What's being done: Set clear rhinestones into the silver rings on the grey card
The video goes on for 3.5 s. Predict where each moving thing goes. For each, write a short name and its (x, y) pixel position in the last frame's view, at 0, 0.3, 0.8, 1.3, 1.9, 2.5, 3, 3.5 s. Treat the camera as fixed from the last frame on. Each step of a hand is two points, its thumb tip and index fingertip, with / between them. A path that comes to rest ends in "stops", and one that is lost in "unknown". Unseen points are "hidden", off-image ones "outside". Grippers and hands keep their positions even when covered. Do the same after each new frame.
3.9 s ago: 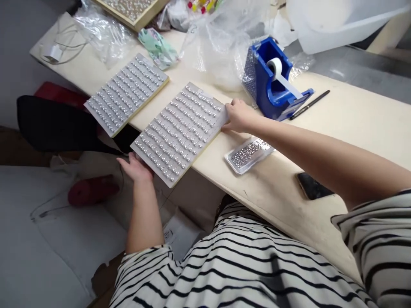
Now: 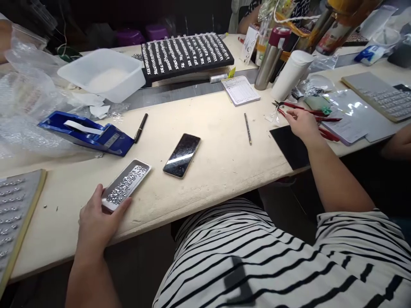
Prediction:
small clear plastic bag: hidden hidden hidden (143, 93) (194, 146) (190, 165) (189, 169) (180, 172)
left hand: (132, 195)/(103, 180) (126, 188)/(94, 177) unknown

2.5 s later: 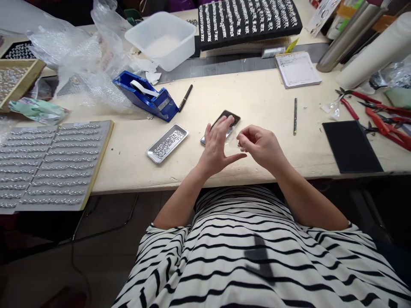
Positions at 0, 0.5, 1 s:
small clear plastic bag: (234, 139) (231, 144) (223, 143)
left hand: (247, 155)/(235, 119) (239, 150)/(227, 126) (236, 150)/(223, 135)
right hand: (238, 135)/(240, 140) (236, 145)/(237, 142) (230, 151)/(225, 149)

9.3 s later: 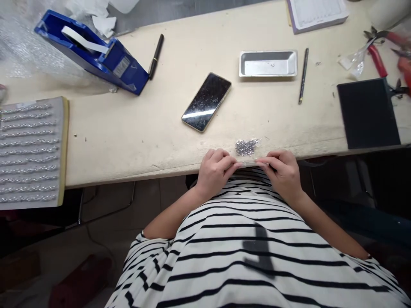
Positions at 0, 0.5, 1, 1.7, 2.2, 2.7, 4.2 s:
small clear plastic bag: (247, 151) (246, 149) (244, 144) (244, 141) (241, 143) (242, 143) (54, 101)
left hand: (241, 164)/(235, 164) (239, 156)/(231, 162) (249, 171)/(253, 148) (246, 169)/(252, 148) (243, 168)/(251, 150) (239, 169)/(254, 155) (50, 89)/(44, 91)
right hand: (260, 166)/(257, 161) (255, 152)/(264, 160) (262, 157)/(263, 143) (253, 162)/(252, 142) (254, 163)/(257, 140) (250, 165)/(248, 145) (267, 146)/(264, 137)

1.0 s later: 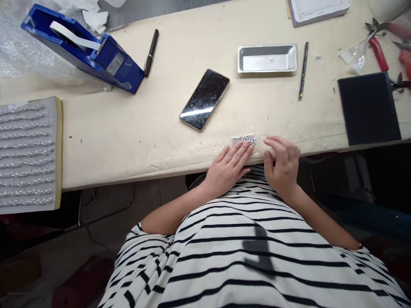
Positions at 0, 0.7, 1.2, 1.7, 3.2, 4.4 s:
small clear plastic bag: (243, 142) (244, 140) (241, 142) (241, 142) (45, 101) outside
left hand: (250, 169)/(253, 146) (246, 167)/(252, 147) (243, 167)/(251, 148) (239, 168)/(255, 154) (40, 89)/(33, 91) outside
right hand: (262, 155)/(263, 140) (253, 160)/(252, 140) (255, 161)/(257, 138) (250, 163)/(248, 143) (267, 144)/(264, 135) (268, 140)/(262, 135)

